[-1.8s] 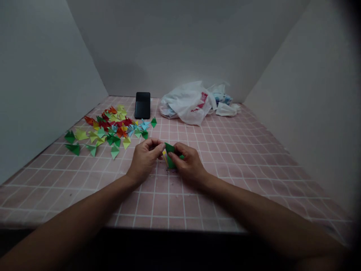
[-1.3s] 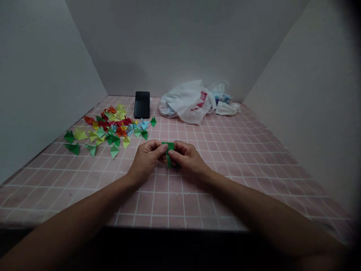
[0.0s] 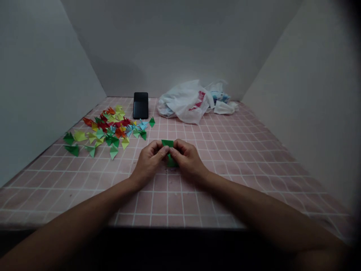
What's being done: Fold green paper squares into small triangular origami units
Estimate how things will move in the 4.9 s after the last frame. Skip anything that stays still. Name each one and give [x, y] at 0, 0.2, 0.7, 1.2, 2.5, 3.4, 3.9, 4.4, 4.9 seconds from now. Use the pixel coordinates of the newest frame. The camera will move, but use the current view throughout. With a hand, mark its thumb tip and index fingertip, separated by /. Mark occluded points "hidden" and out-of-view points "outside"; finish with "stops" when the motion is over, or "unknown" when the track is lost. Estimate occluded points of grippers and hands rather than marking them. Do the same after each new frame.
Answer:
left hand: [169, 148]/[166, 153] [168, 147]/[163, 153] [167, 145]/[163, 152] [166, 145]/[163, 152] [170, 147]/[166, 145] [169, 147]/[164, 148] stops
right hand: [168, 149]/[176, 155] [167, 151]/[175, 156] [166, 152]/[174, 157] [167, 150]/[174, 155] [168, 150]/[168, 146] [169, 148]/[172, 148] [169, 150]/[171, 147] [171, 150]/[172, 148] [172, 150]/[171, 150]

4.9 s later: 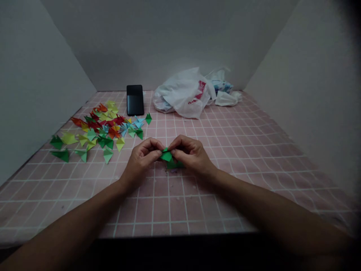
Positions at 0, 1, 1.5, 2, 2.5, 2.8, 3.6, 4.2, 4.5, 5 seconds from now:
left hand: [162, 151]/[162, 150] [168, 148]/[164, 150] [167, 148]/[163, 149] [167, 147]/[165, 149] [168, 149]/[164, 152] [169, 150]/[167, 154] [167, 147]/[165, 142] [169, 154]/[168, 150] [167, 151]/[165, 153] [167, 149]/[162, 151]
right hand: [171, 152]/[170, 152] [168, 149]/[170, 149] [170, 147]/[170, 150] [169, 149]/[170, 150] [170, 149]/[170, 152] [167, 149]/[171, 155] [170, 144]/[175, 151] [169, 147]/[173, 150] [169, 146]/[174, 150] [167, 149]/[172, 152]

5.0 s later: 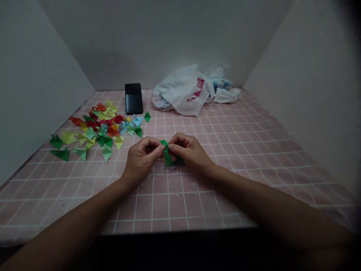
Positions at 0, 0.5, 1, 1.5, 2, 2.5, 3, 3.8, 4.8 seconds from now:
left hand: [165, 146]/[161, 148] [163, 145]/[159, 148] [164, 145]/[155, 139] [165, 145]/[159, 146] [164, 145]/[159, 147] [163, 146]/[159, 148] [163, 143]/[157, 138] [163, 145]/[160, 147] [166, 146]/[159, 147]

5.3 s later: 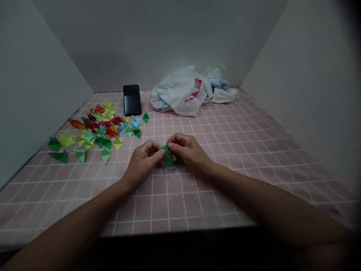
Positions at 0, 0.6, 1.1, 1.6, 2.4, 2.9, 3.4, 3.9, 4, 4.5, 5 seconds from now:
left hand: [168, 151]/[162, 153] [167, 149]/[162, 153] [167, 149]/[164, 156] [167, 150]/[164, 156] [164, 147]/[160, 151] [161, 145]/[155, 148] [161, 147]/[157, 148] [160, 145]/[157, 148] [160, 145]/[157, 149] [160, 143]/[158, 146] [163, 145]/[161, 149]
right hand: [165, 145]/[169, 149] [166, 148]/[167, 148] [165, 148]/[166, 150] [166, 140]/[170, 150] [162, 151]/[167, 154] [165, 153]/[165, 151] [167, 151]/[165, 156] [166, 150]/[166, 155] [166, 151]/[165, 154] [166, 151]/[166, 154] [162, 148]/[167, 153]

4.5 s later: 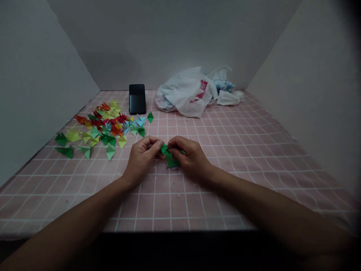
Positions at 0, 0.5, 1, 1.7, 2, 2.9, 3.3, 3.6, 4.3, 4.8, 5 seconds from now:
green origami paper piece: [165, 150] [167, 152] [169, 144] [169, 144] [167, 146] [169, 151] stops
left hand: [165, 142]/[162, 145] [168, 144]/[166, 148] [171, 146]/[166, 148] [168, 146]/[166, 146] [166, 146]/[162, 150] [169, 148]/[163, 149] [170, 149]/[164, 148] [170, 150]/[166, 148] [169, 151]/[166, 150] [169, 146]/[167, 151] [170, 147]/[168, 151]
right hand: [170, 150]/[170, 153] [166, 147]/[171, 153] [169, 142]/[174, 147] [168, 145]/[174, 150] [167, 149]/[173, 154] [170, 148]/[173, 149] [169, 147]/[172, 149] [171, 148]/[171, 146] [172, 149]/[172, 148] [174, 147]/[174, 145] [174, 147]/[173, 145]

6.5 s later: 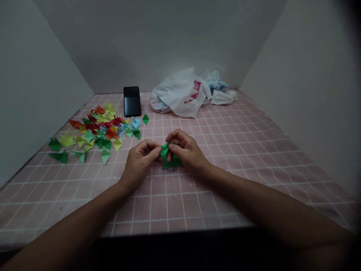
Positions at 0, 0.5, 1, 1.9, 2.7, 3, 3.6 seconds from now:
right hand: [167, 147]/[168, 142] [168, 146]/[169, 142] [169, 145]/[170, 141] [168, 143]/[169, 140] [166, 145]/[166, 147] [162, 145]/[166, 150] [166, 138]/[167, 146]

